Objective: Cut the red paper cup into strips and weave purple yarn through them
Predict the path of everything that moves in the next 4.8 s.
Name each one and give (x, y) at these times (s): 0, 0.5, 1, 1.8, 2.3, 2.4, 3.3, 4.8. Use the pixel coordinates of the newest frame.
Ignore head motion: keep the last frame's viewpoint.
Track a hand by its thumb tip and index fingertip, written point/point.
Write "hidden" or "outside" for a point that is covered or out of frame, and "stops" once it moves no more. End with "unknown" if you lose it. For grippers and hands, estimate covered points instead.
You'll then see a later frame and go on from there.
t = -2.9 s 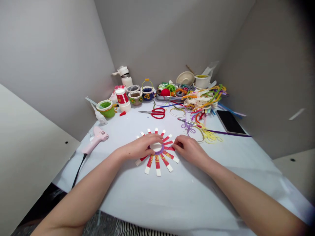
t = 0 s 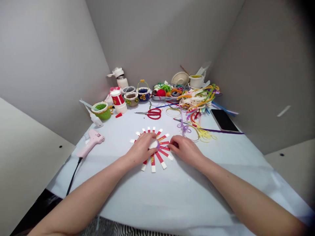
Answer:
red and white paper cup cut into strips: (154, 145) (151, 144) (152, 146) (154, 145) (151, 146) (151, 146) (154, 147) (153, 151)
left hand: (156, 148)/(158, 139) (151, 148)/(159, 139) (152, 150)/(160, 142) (157, 149)/(158, 140) (148, 149)/(156, 142) (149, 149)/(156, 142) (152, 150)/(160, 146) (151, 155)/(156, 151)
right hand: (171, 145)/(172, 147) (176, 162)/(174, 167) (172, 148)/(173, 152) (170, 145)/(171, 147) (173, 161)/(172, 167) (173, 167)/(174, 174) (169, 145)/(172, 148) (170, 147)/(171, 150)

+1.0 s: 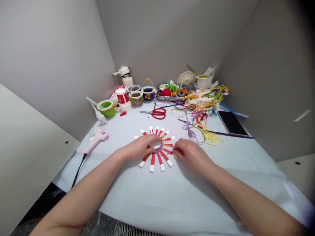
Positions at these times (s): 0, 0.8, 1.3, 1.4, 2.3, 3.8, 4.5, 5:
left hand: (155, 150)/(164, 142) (161, 149)/(162, 140) (152, 149)/(160, 142) (152, 149)/(160, 142) (155, 150)/(164, 146) (154, 155)/(160, 151) (160, 150)/(164, 144) (153, 148)/(161, 146)
right hand: (176, 149)/(177, 153) (174, 145)/(175, 148) (177, 162)/(176, 169) (177, 169)/(178, 176) (173, 146)/(176, 149) (174, 147)/(175, 151) (174, 146)/(174, 149) (178, 164)/(175, 170)

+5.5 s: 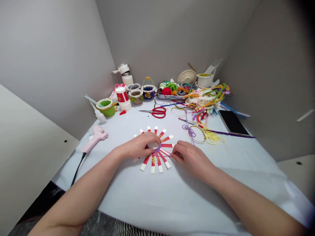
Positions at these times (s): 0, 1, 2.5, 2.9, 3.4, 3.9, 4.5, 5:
purple yarn: (190, 132) (190, 131) (190, 131) (190, 132) (188, 137) (183, 131) (184, 131) (187, 140)
left hand: (153, 149)/(162, 148) (158, 149)/(162, 140) (159, 150)/(163, 141) (152, 149)/(161, 143) (151, 149)/(161, 145) (155, 152)/(167, 150) (157, 149)/(160, 140) (151, 148)/(156, 142)
right hand: (175, 153)/(176, 157) (175, 147)/(174, 150) (173, 145)/(174, 148) (176, 153)/(173, 158) (180, 153)/(177, 159) (175, 146)/(174, 148) (177, 147)/(173, 149) (178, 163)/(179, 170)

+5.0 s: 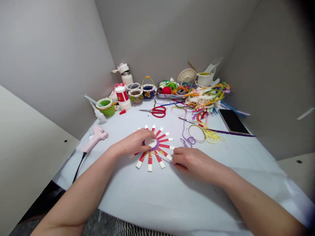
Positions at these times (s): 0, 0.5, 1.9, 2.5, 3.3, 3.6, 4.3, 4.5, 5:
red and white paper cup cut into strips: (152, 144) (152, 144) (159, 148) (153, 145) (157, 149) (158, 148) (154, 142) stops
purple yarn: (187, 140) (187, 140) (184, 130) (189, 139) (183, 129) (183, 129) (188, 139) (190, 141) (189, 142)
left hand: (151, 147)/(156, 142) (151, 148)/(157, 143) (159, 154)/(162, 145) (149, 148)/(160, 144) (150, 152)/(165, 148) (150, 153)/(166, 148) (152, 148)/(159, 138) stops
right hand: (179, 163)/(179, 169) (177, 161)/(177, 167) (172, 143)/(174, 147) (179, 157)/(177, 163) (173, 144)/(175, 149) (173, 144)/(174, 147) (177, 154)/(173, 160) (179, 162)/(180, 171) (180, 165)/(179, 174)

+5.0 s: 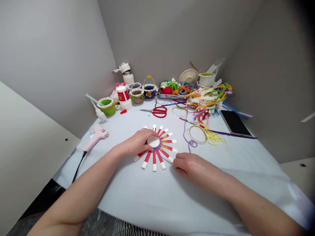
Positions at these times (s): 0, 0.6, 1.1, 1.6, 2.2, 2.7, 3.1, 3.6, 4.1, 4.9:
red and white paper cup cut into strips: (154, 143) (158, 150) (159, 144) (159, 144) (155, 146) (156, 148) (158, 147) (159, 146) (157, 149) (155, 148)
purple yarn: (190, 143) (184, 130) (184, 131) (184, 131) (190, 145) (185, 134) (184, 131) (184, 132) (185, 133) (190, 147)
left hand: (153, 148)/(159, 139) (156, 154)/(164, 147) (158, 150)/(164, 139) (160, 150)/(161, 139) (154, 151)/(160, 143) (154, 152)/(162, 144) (155, 151)/(165, 143) (161, 150)/(163, 140) (156, 153)/(163, 147) (154, 152)/(162, 147)
right hand: (180, 166)/(179, 175) (175, 146)/(176, 150) (174, 145)/(175, 149) (177, 146)/(176, 149) (180, 172)/(182, 181) (178, 149)/(179, 154) (175, 146)/(177, 150) (175, 145)/(176, 149) (178, 152)/(175, 156) (180, 173)/(180, 177)

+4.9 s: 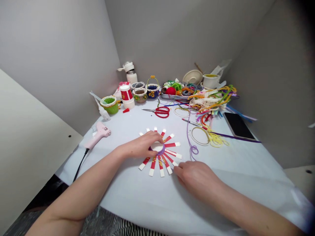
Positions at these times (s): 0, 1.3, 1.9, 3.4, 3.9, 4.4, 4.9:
red and white paper cup cut into strips: (157, 148) (159, 151) (162, 144) (159, 147) (162, 145) (161, 143) (154, 141)
purple yarn: (192, 149) (188, 132) (188, 131) (188, 133) (188, 133) (188, 132) (187, 144)
left hand: (156, 152)/(164, 148) (156, 154)/(166, 150) (164, 150)/(167, 140) (158, 155)/(165, 144) (160, 150)/(169, 140) (162, 148)/(164, 138) (154, 147)/(161, 138)
right hand: (182, 174)/(181, 178) (178, 146)/(179, 150) (177, 143)/(178, 148) (181, 150)/(180, 154) (178, 147)/(176, 150) (177, 147)/(176, 150) (175, 160)/(174, 166)

